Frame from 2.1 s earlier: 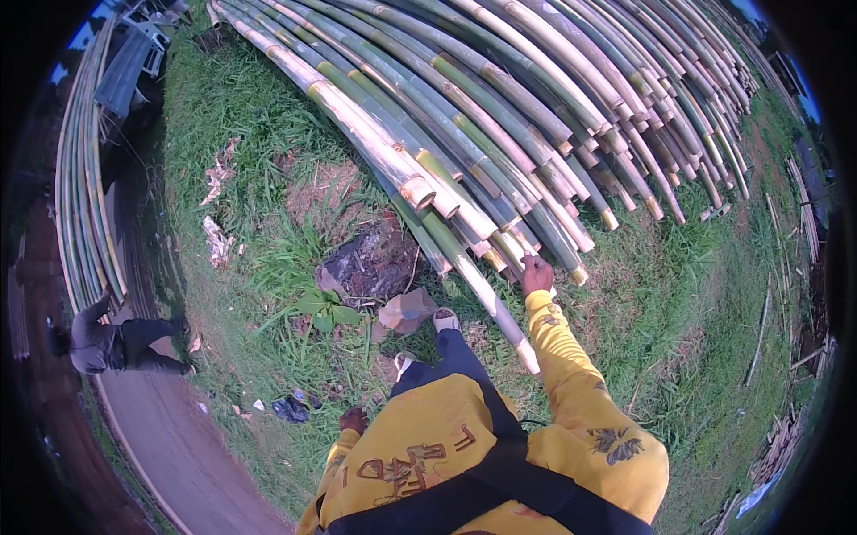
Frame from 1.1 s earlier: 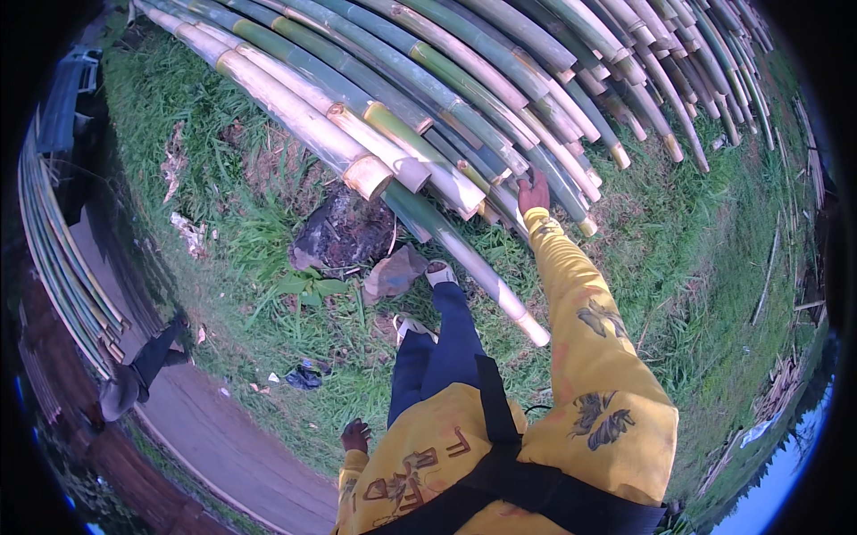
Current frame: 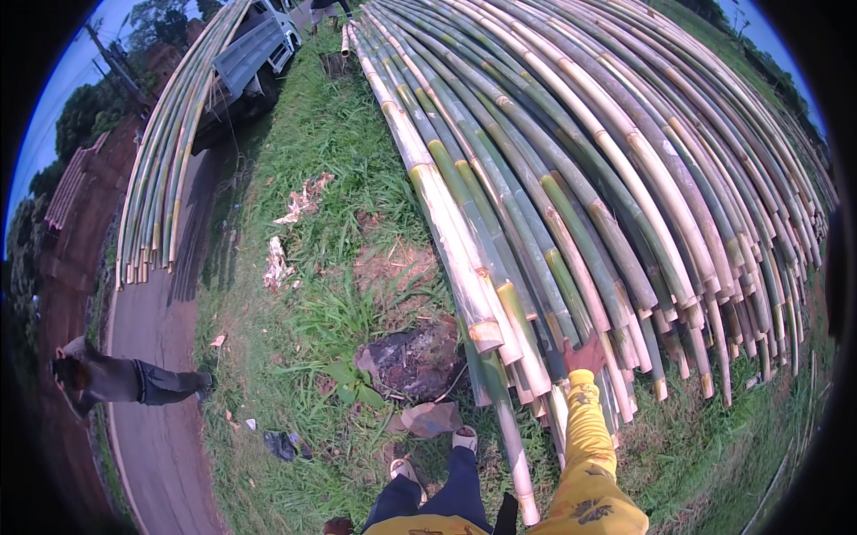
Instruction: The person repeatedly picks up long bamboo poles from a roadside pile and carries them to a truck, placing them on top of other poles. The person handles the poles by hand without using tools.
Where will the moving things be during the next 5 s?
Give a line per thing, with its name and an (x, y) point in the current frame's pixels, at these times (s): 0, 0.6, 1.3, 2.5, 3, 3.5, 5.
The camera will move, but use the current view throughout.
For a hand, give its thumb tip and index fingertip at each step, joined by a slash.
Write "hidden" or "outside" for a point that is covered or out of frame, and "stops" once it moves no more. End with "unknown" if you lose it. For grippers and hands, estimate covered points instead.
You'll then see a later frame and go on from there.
green and yellow bamboo pole with a pale end: (471, 214) (489, 226) (344, 234) (137, 395) (126, 412) (119, 430) (105, 382)
left hand: (347, 517)/(347, 513) (341, 521)/(343, 519) outside (156, 491)/(154, 477) (134, 492)/(131, 477) (124, 485)/(123, 477) (115, 435)/(117, 429)
right hand: (566, 343)/(591, 332) (532, 373)/(551, 361) (381, 403)/(388, 400) (145, 478)/(152, 481) (134, 475)/(137, 475) (127, 480)/(130, 481) (116, 432)/(122, 430)

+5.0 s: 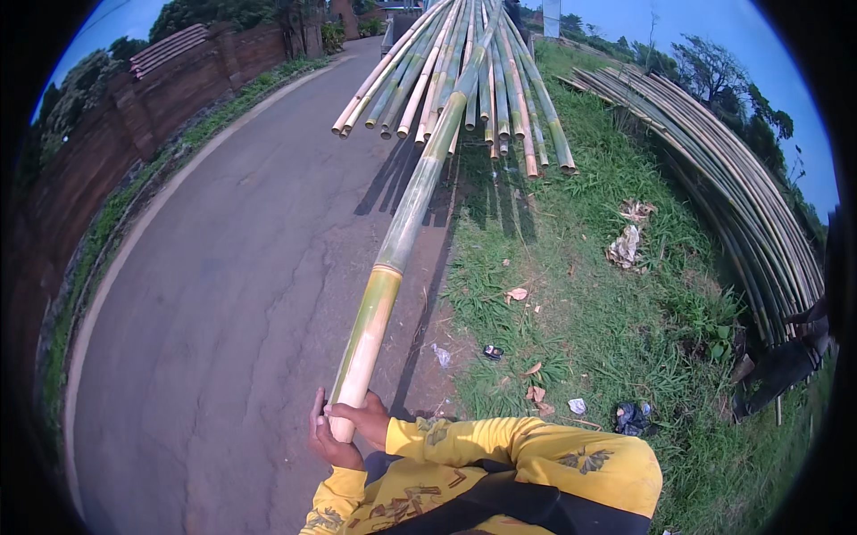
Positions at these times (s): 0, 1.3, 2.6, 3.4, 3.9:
green and yellow bamboo pole with a pale end: (407, 221) (452, 81) (475, 77) (488, 87) (488, 87)
left hand: (317, 418)/(321, 394) (436, 141)/(434, 125) (463, 95)/(457, 85) (465, 123)/(460, 120) (456, 179)/(456, 184)
right hand: (329, 406)/(338, 398) (447, 134)/(438, 136) (472, 100)/(478, 108) (472, 115)/(481, 111) (481, 235)/(486, 248)

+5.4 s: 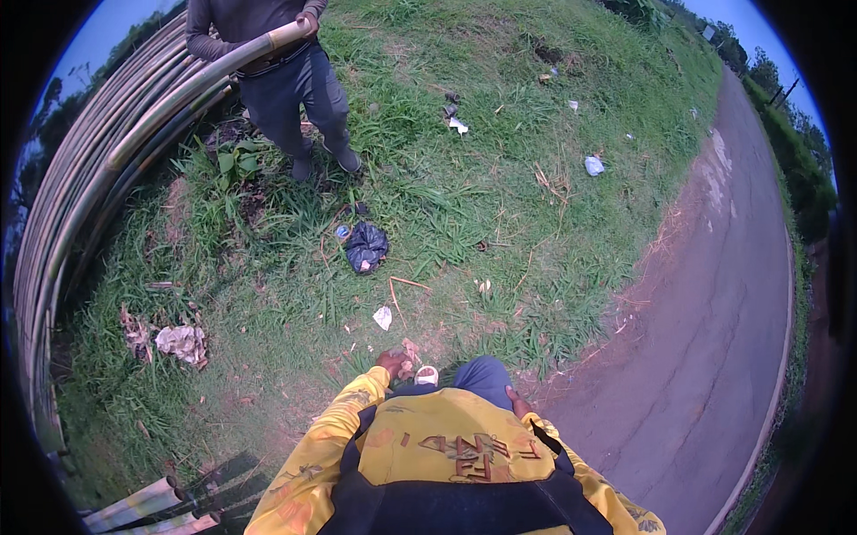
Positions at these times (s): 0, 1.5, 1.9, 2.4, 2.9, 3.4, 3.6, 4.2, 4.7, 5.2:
left hand: (403, 361)/(401, 354) (415, 185)/(420, 195) (360, 128)/(363, 133) (349, 130)/(355, 138) (281, 103)/(292, 110) (248, 101)/(253, 107) (267, 103)/(273, 109) (258, 78)/(260, 83) (271, 88)/(269, 94) (263, 84)/(268, 88)
right hand: (503, 387)/(509, 390) (477, 121)/(481, 125) (434, 84)/(440, 93) (354, 60)/(356, 70) (312, 56)/(311, 59) (274, 55)/(278, 57) (263, 59)/(267, 61) (241, 74)/(242, 76) stops

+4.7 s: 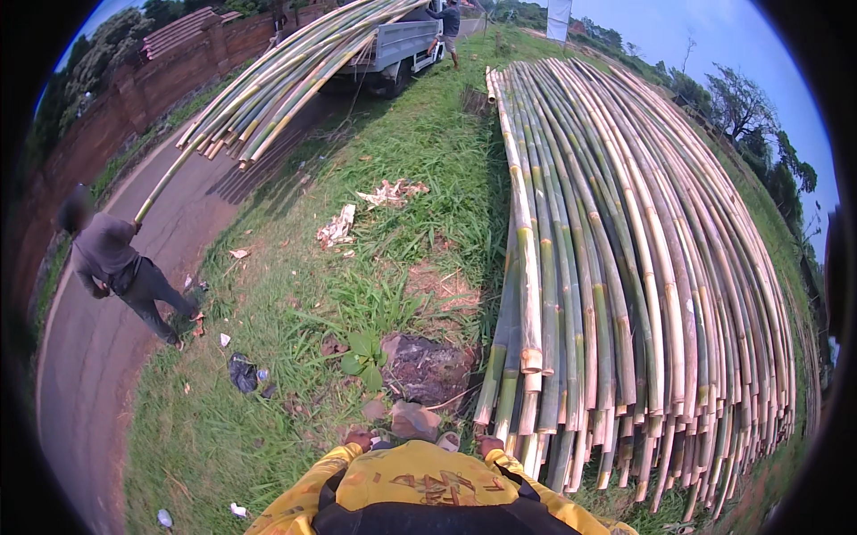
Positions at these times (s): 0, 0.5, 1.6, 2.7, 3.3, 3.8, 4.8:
left hand: (373, 442)/(375, 437) (376, 437)/(374, 439) (381, 435)/(376, 433) (375, 424)/(371, 430) (377, 423)/(371, 429) (377, 425)/(374, 430) (362, 428)/(361, 431)
right hand: (476, 447)/(476, 438) (481, 446)/(481, 442) (485, 438)/(483, 437) (480, 442)/(478, 444) (480, 443)/(479, 445) (480, 443)/(479, 445) (459, 470)/(470, 474)

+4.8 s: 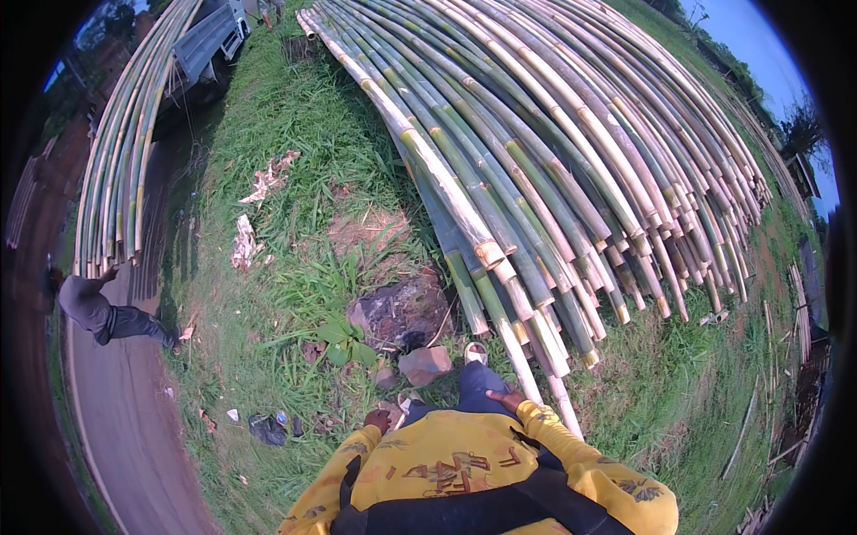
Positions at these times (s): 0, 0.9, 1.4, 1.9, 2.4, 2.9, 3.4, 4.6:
thick grey-tan bamboo pole: (516, 120) (525, 115) (515, 113) (510, 107) (522, 103) (523, 108) (472, 101) (250, 167)
left hand: (387, 409)/(389, 411) (398, 399)/(397, 405) (407, 397)/(407, 404) (426, 377)/(425, 379) (423, 370)/(423, 372) (426, 368)/(425, 371) (415, 378)/(416, 379) (189, 484)/(191, 481)
right hand: (491, 390)/(504, 385) (580, 236)/(596, 221) (570, 246)/(579, 233) (572, 231)/(575, 226) (584, 211)/(573, 223) (586, 187)/(563, 205) (540, 177)/(513, 183) (257, 243)/(264, 247)

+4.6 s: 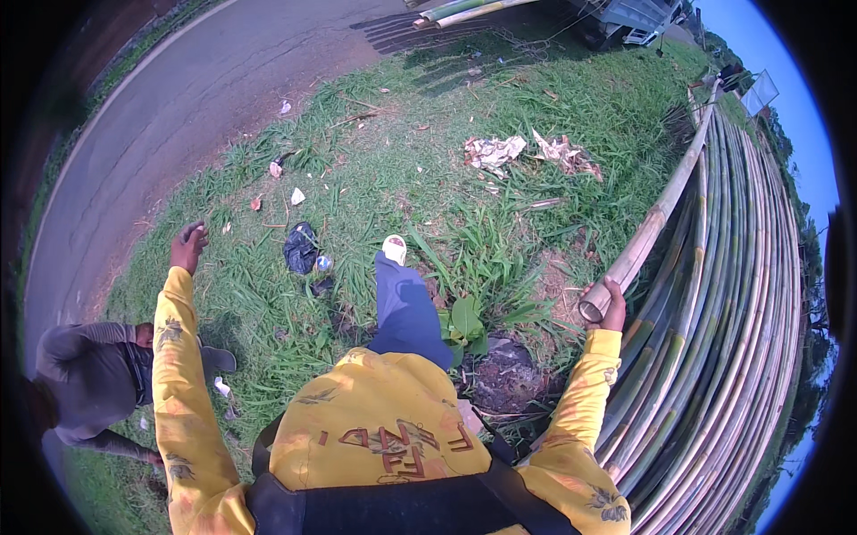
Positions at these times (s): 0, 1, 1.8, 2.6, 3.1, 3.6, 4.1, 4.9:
thick grey-tan bamboo pole: (659, 214) outside outside outside outside outside outside outside
left hand: (194, 228)/(198, 223) (306, 26)/(321, 26) (221, 1)/outside outside outside (203, 9)/(209, 7) (209, 22)/(217, 23) (238, 3)/(246, 3)
right hand: (606, 275)/(597, 278) (322, 34)/(325, 34) (231, 3)/(235, 3) outside outside (208, 8)/(212, 10) (215, 22)/(218, 25) (240, 7)/(245, 8)

